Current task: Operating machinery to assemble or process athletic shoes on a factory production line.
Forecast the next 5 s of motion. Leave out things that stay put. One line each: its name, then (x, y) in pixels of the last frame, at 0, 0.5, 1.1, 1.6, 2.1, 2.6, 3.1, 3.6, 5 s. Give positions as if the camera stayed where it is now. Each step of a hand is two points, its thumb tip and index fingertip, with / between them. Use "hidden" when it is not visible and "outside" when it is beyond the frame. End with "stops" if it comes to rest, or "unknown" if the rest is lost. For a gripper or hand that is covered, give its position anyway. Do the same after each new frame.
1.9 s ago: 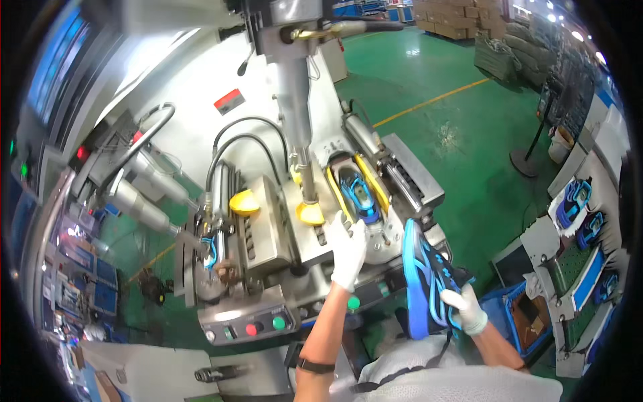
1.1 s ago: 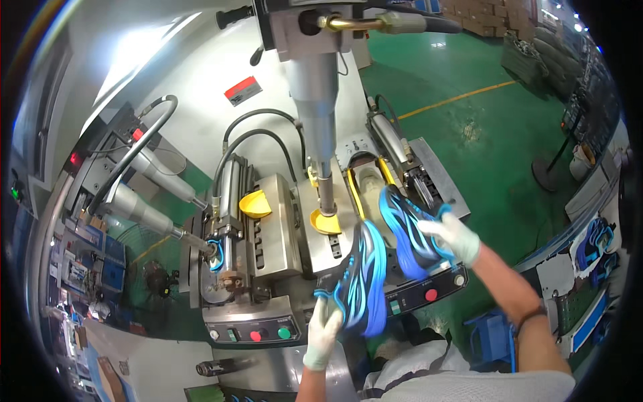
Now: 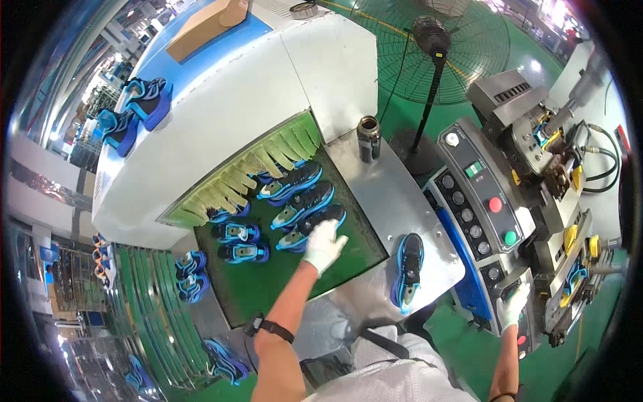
black and blue sneaker: (408, 271) (408, 271) (408, 271) (408, 271) (408, 271) (408, 271) (408, 271) (408, 271) (396, 266)
black and blue sneaker: (548, 133) (548, 133) (548, 133) (548, 133) (548, 133) (522, 148) (529, 147) (439, 225) (363, 268)
black and blue sneaker: (309, 228) (327, 237) (474, 274) (539, 291) (547, 277) (547, 282) (561, 258) (527, 156) (530, 135)
left hand: (345, 241)/(334, 225) (325, 246)/(318, 237) (453, 255)/(467, 231) (514, 189)/(510, 170) (521, 146)/(511, 121) (511, 150)/(504, 128) (511, 135)/(507, 133) (388, 247)/(375, 227) (373, 292)/(358, 276)
right hand: (500, 298)/(523, 281) (448, 319)/(466, 302) (500, 297)/(479, 268) (540, 318)/(523, 292) (546, 310)/(539, 281) (540, 314)/(542, 289) (557, 284)/(556, 265) (513, 143)/(513, 147) (402, 281)/(409, 277)

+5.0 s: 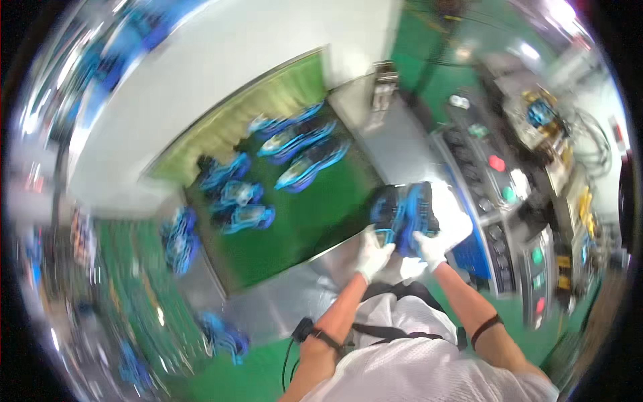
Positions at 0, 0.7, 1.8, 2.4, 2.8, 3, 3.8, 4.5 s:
black and blue sneaker: (419, 216) outside hidden hidden hidden hidden hidden hidden
black and blue sneaker: (592, 252) (592, 252) (592, 252) (592, 252) (592, 252) (592, 252) (592, 252) (577, 252)
black and blue sneaker: (387, 216) (491, 390) hidden hidden hidden hidden hidden hidden
black and blue sneaker: (243, 218) (243, 218) (243, 218) (254, 218) (297, 232) (386, 236) (541, 336) (567, 305)
left hand: (395, 243)/(377, 226) (476, 382)/(483, 373) (399, 229)/(398, 230) (249, 214)/(239, 211) (272, 219)/(275, 221) (368, 211)/(373, 217) (575, 265)/(579, 245) (567, 242)/(565, 229)
right hand: (420, 235)/(426, 231) outside (451, 331)/(458, 326) (441, 280)/(446, 270) (348, 245)/(352, 216) (394, 261)/(403, 224) (535, 350)/(533, 339) (564, 314)/(561, 309)

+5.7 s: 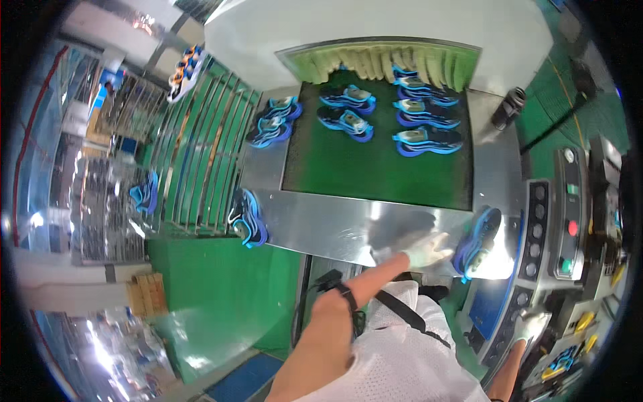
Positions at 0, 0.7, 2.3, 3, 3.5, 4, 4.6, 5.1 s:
black and blue sneaker: (618, 215) (618, 215) (618, 215) (601, 212) (610, 200) (469, 209) (461, 211) (463, 208)
black and blue sneaker: (427, 142) (427, 142) (516, 254) (573, 344) (604, 283) (592, 230) (612, 209) (612, 209)
left hand: (442, 250)/(438, 234) (241, 217)/(242, 213) (522, 246)/(534, 230) (595, 216)/(601, 192) (599, 200)/(600, 176) (458, 219)/(444, 197) (458, 233)/(446, 215) (453, 246)/(453, 216)
right hand: (523, 311)/(542, 306) (492, 269)/(496, 265) (525, 272)/(516, 255) (557, 370)/(563, 344) (593, 298)/(592, 288) (591, 222)/(594, 226) (577, 226)/(591, 222) (470, 253)/(488, 248)

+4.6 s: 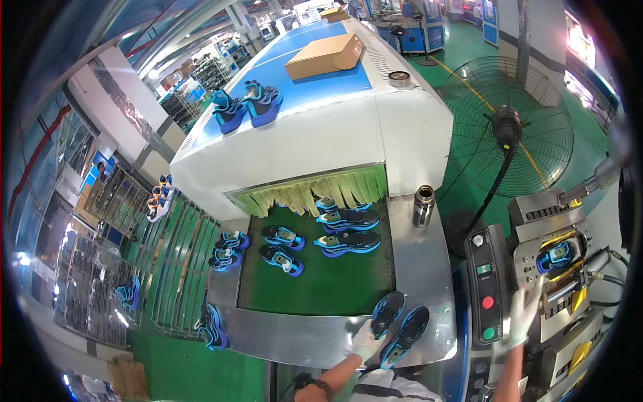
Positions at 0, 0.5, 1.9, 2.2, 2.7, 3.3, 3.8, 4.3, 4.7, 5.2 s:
black and blue sneaker: (282, 260) (282, 260) (282, 260) (282, 260) (282, 260) (282, 263) (357, 320) outside hidden hidden
right hand: (518, 290)/(537, 276) (404, 347)/(423, 340) unknown

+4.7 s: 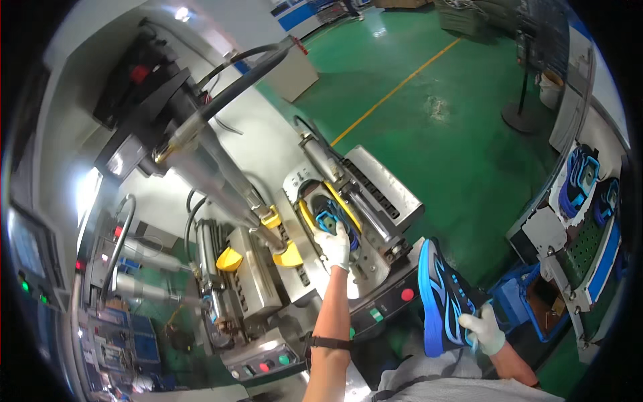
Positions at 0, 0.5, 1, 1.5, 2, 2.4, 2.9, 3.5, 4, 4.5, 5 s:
black and blue sneaker: (333, 219) (333, 244) (338, 394) (332, 389) (336, 393) stops
black and blue sneaker: (216, 301) (216, 301) (216, 301) (216, 301) (216, 301) (216, 301) (216, 301) (216, 301) (216, 301) (238, 295) (230, 375)
black and blue sneaker: (447, 298) (408, 273) (340, 220) (330, 210) stops
black and blue sneaker: outside outside outside outside outside outside outside (302, 327) (297, 333) (301, 329) (227, 325)
left hand: (338, 222)/(313, 226) (320, 266)/(313, 257) outside (356, 388)/(340, 396) outside outside outside/(273, 398) (228, 323)/(216, 321) (229, 315)/(215, 315) (234, 301)/(231, 305) (241, 392)/(246, 389)
right hand: (461, 322)/(458, 308) (430, 288)/(431, 267) (338, 219)/(345, 202) (338, 297)/(324, 279) (390, 336)/(370, 320) (356, 393)/(347, 374) outside/(300, 400) (335, 346)/(321, 323) (321, 350)/(312, 334) (316, 343)/(318, 317) (229, 319)/(229, 317)

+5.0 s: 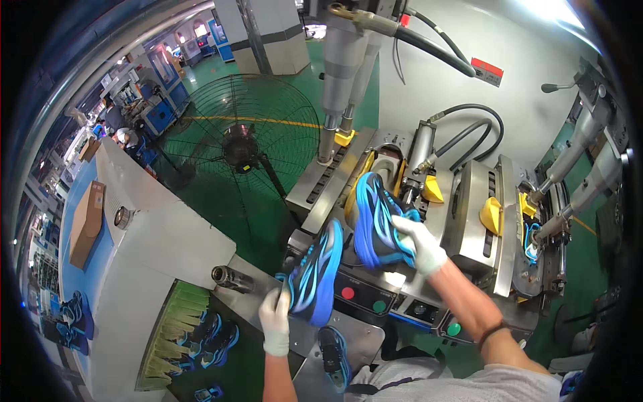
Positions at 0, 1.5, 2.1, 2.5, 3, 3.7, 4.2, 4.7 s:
black and blue sneaker: (335, 357) (335, 350) (364, 374) outside hidden hidden hidden hidden
black and blue sneaker: (315, 273) (318, 356) (337, 362) outside hidden hidden hidden hidden
black and blue sneaker: (382, 221) (387, 176) (387, 176) hidden hidden hidden hidden hidden
left hand: (285, 293)/(287, 291) (344, 378)/(318, 368) (334, 381)/(324, 362) outside unknown
right hand: (396, 220)/(389, 215) (340, 368)/(354, 347) (366, 385)/(369, 381) outside unknown

